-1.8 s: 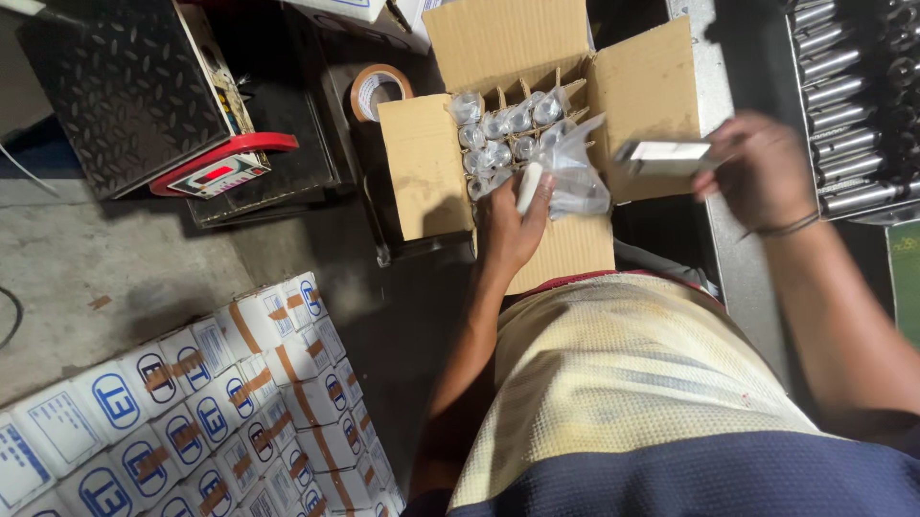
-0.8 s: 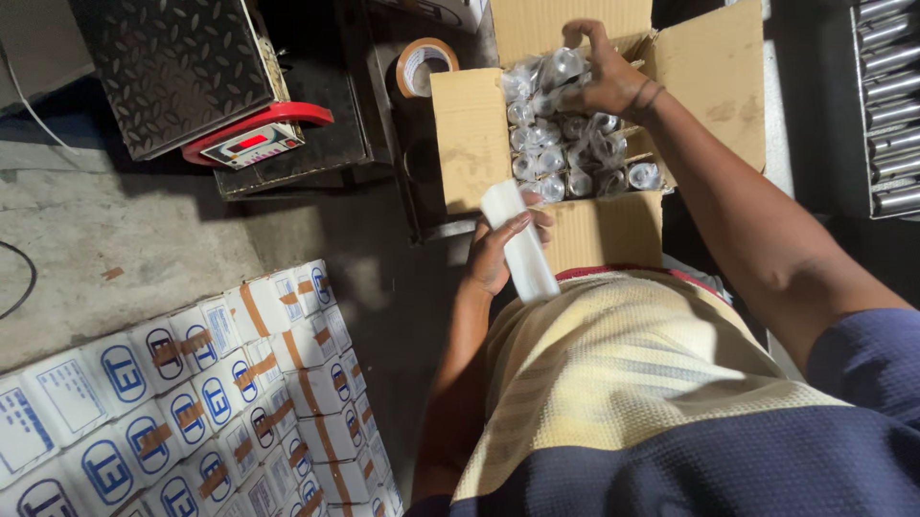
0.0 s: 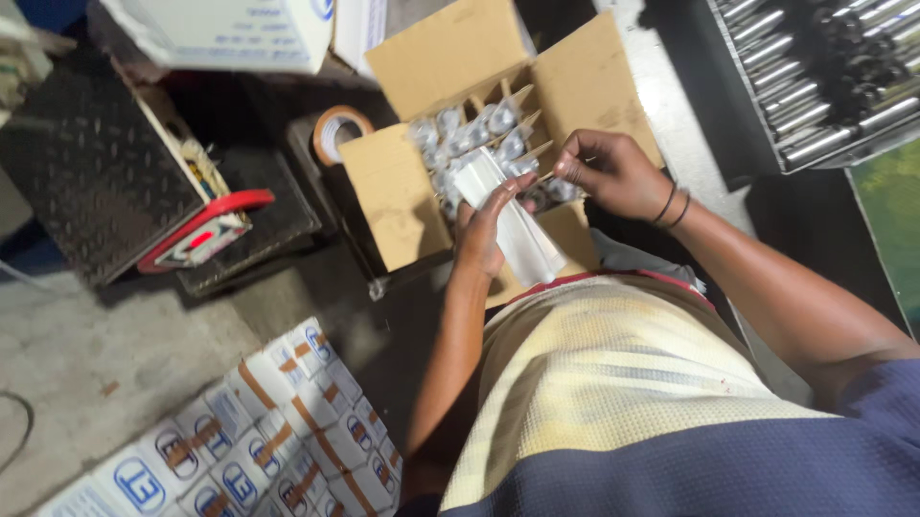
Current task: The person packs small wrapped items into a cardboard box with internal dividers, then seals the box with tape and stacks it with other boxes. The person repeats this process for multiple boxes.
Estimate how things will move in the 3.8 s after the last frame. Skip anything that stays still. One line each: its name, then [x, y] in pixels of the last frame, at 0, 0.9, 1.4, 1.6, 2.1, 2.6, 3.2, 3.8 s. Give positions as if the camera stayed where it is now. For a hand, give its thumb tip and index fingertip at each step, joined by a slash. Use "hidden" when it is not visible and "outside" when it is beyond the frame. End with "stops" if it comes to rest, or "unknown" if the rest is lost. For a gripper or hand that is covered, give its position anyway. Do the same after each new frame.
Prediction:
bundle of plastic bags: [509, 220] [487, 196] [500, 205] [508, 197] [481, 248] [468, 264] [520, 195] [479, 198]
shiny metal cylinder: hidden hidden hidden [618, 141] [522, 195] [470, 109] [465, 116] [465, 116]
clear plastic bag: hidden [523, 175] [545, 164] [539, 159] [511, 197] [470, 109] stops
clear plastic bag: hidden hidden hidden hidden hidden hidden [541, 185] [523, 190]
left hand: [511, 189]/[521, 177] [510, 184]/[493, 196] [520, 191]/[513, 205] [528, 186]/[523, 196] [466, 200]/[476, 203] [463, 240]/[469, 227] [538, 187]/[530, 193] [502, 191]/[497, 208]
right hand: [548, 174]/[552, 172] [636, 101]/[645, 37] unknown

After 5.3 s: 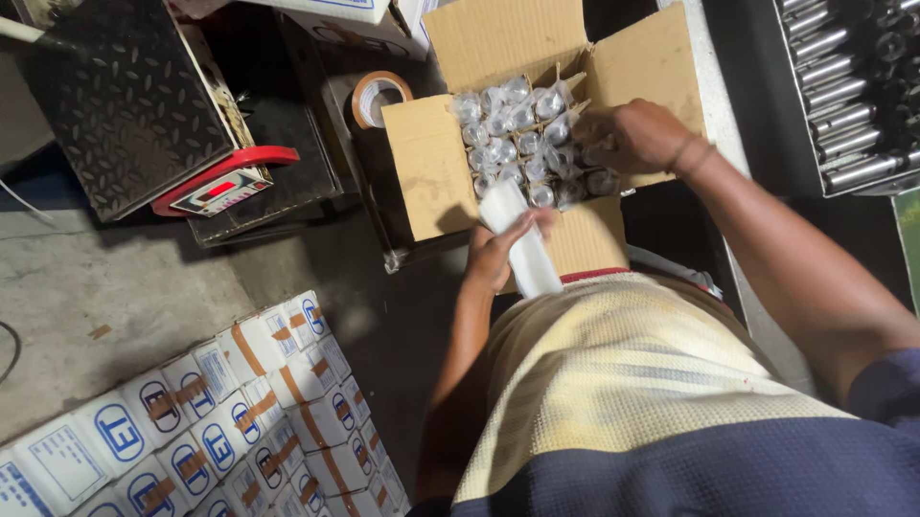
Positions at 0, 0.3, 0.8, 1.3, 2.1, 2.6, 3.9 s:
bundle of plastic bags: [520, 240] [543, 229] [544, 188] [556, 191] [563, 193] [571, 190] [515, 246]
shiny metal cylinder: hidden hidden hidden hidden outside [665, 207] [574, 133]
clear plastic bag: hidden [577, 171] [566, 183] [587, 177] [576, 175] [582, 161] [574, 132]
left hand: [527, 212]/[533, 202] [539, 184]/[546, 179] [572, 191]/[553, 191] [581, 183]/[564, 193] [588, 181]/[575, 192] [593, 189]/[588, 192] [526, 217]/[532, 207]
right hand: [585, 172]/[575, 145] [594, 158]/[593, 167] [726, 161]/[760, 114] [912, 104]/outside outside [714, 202]/[670, 214] [564, 149]/[557, 127]

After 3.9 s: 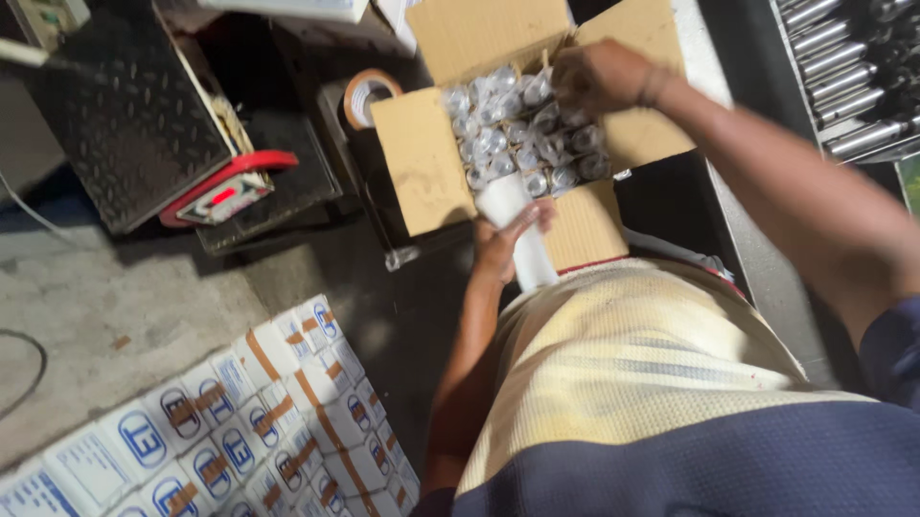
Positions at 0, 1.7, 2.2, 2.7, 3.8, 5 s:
bundle of plastic bags: [519, 233] [541, 178] [554, 178] [577, 179] [495, 234] [537, 177]
shiny metal cylinder: hidden hidden hidden [635, 168] [523, 82] [523, 82]
clear plastic bag: hidden [573, 164] [600, 154] [604, 147] [526, 77] hidden
left hand: [529, 202]/[535, 192] [561, 179]/[549, 177] [579, 170]/[566, 175] [596, 172]/[593, 171] [505, 204]/[510, 194] [562, 167]/[551, 177]
right hand: [564, 130]/[555, 108] [699, 142]/[724, 77] outside [671, 185]/[662, 168] [551, 77]/[562, 63] [858, 56]/outside

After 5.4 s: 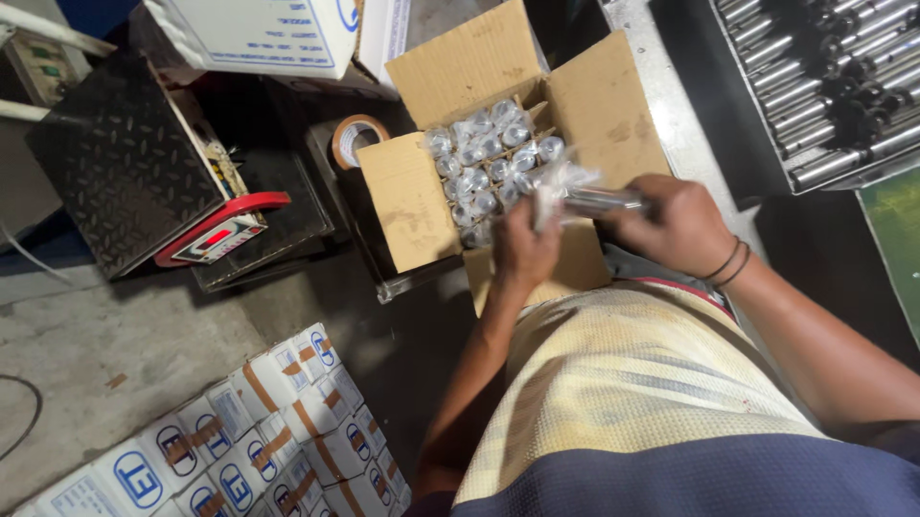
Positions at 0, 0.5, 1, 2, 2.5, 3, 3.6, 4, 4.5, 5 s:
white cardboard box with dividers: [500, 167] [500, 167] [500, 167] [500, 167] [500, 167] [500, 167] [500, 167] [500, 167] [504, 181] [487, 237]
bundle of plastic bags: [543, 210] [499, 255] [500, 266] [479, 208] [519, 218] [562, 227] [457, 283] [482, 279] [470, 277] [389, 239]
shiny metal cylinder: [551, 148] [551, 148] [551, 148] [551, 148] [551, 148] [551, 148] [551, 148] [551, 148] [548, 174] hidden
shiny metal cylinder: [505, 112] [505, 112] [505, 112] [505, 112] [505, 112] [505, 112] [505, 112] [505, 112] [508, 133] hidden
shiny metal cylinder: [601, 201] [549, 104] [543, 122] [540, 126] [540, 126] [540, 126] [540, 126] hidden hidden hidden
shiny metal cylinder: hidden hidden hidden hidden hidden [581, 200] [545, 85] [550, 86] [551, 108] hidden
clear plastic bag: [561, 184] [532, 99] [542, 122] [541, 126] [541, 126] [541, 126] hidden hidden hidden hidden
clear plastic bag: hidden hidden hidden [520, 202] [568, 184] [569, 205] [545, 85] [550, 86] hidden hidden
left hand: [561, 204]/[560, 198] [494, 210]/[501, 220] [501, 237]/[501, 224] [503, 208]/[489, 217] [543, 211]/[529, 216] [573, 201]/[583, 199] [471, 256]/[478, 263] [491, 285]/[478, 265] [478, 231]/[482, 244] [444, 244]/[369, 224]
right hand: [633, 207]/[626, 197] [554, 137]/[550, 114] [532, 146]/[522, 121] [709, 133]/[734, 72] [775, 85]/[847, 90] [592, 205]/[580, 186] [535, 102]/[526, 75] [545, 181]/[544, 135] [597, 207]/[600, 213] [510, 179]/[524, 118]

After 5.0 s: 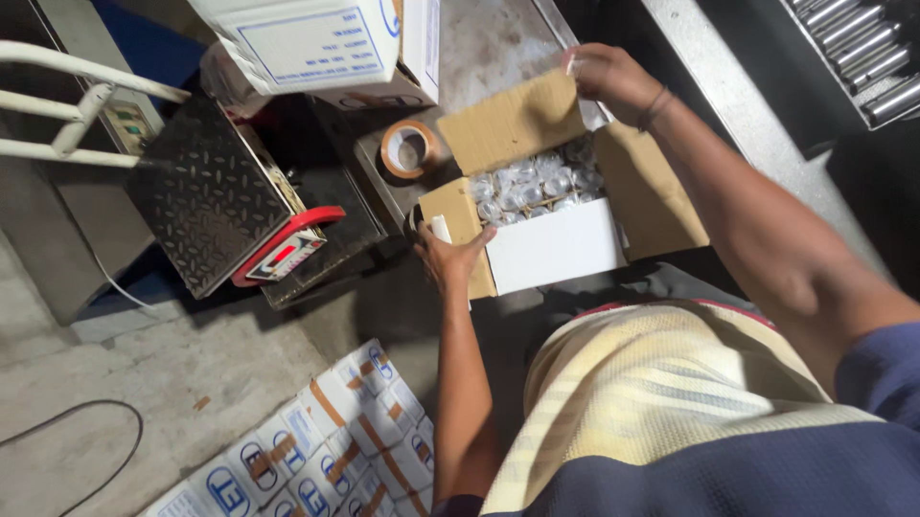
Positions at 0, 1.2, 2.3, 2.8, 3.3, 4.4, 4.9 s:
white cardboard box with dividers: [540, 213] [561, 215] [562, 206] [566, 218] [565, 222] [572, 203] [572, 203]
bundle of plastic bags: [441, 233] [524, 285] [530, 273] [505, 278] [584, 354] [514, 325] [511, 343]
thin brown tape roll: hidden [434, 221] [564, 187] [541, 225] [581, 351] [584, 298] [470, 284]
left hand: [495, 231]/[421, 221] [574, 239]/[563, 213] [586, 234]/[572, 202] [575, 198]/[544, 208] [610, 344]/[590, 335] [528, 318]/[524, 322] [512, 323]/[512, 331]
right hand: [555, 155]/[563, 94] [535, 189]/[526, 177] [578, 192]/[560, 179] [532, 153]/[535, 147] [487, 199]/[500, 177] [597, 297]/[594, 274] [479, 318]/[469, 304]

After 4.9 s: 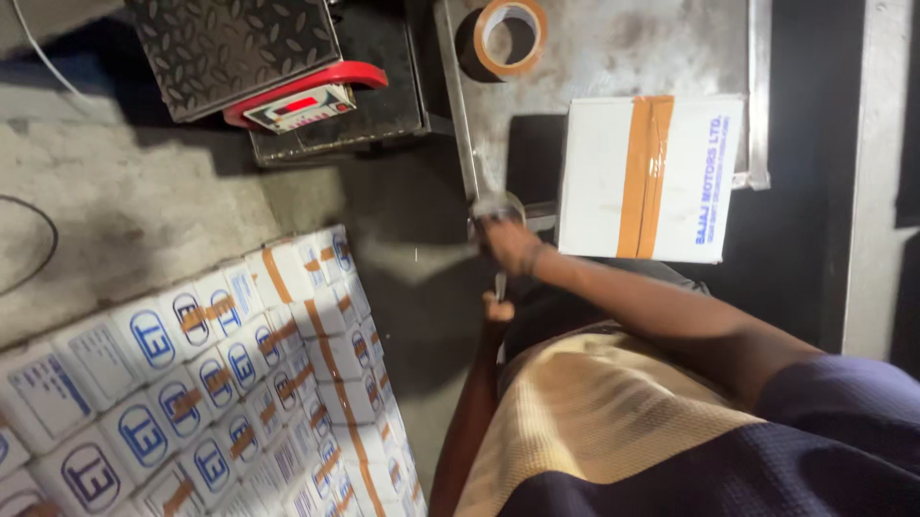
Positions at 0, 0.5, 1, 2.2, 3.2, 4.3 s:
white cardboard box with dividers: [650, 178] [665, 204] [533, 93] outside [349, 372] [305, 330]
bundle of plastic bags: [500, 286] [549, 259] [426, 181] [302, 72] hidden [397, 420]
thin brown tape roll: [497, 218] [515, 158] stops
left hand: [510, 266]/[506, 274] [578, 249]/[570, 251] [429, 175]/[443, 184] [294, 40]/[265, 31] [350, 378]/[359, 374] [401, 385]/[407, 387]
right hand: [488, 254]/[481, 236] [751, 115]/[738, 112] outside/[633, 8] outside [377, 331]/[378, 321] [493, 367]/[498, 362]

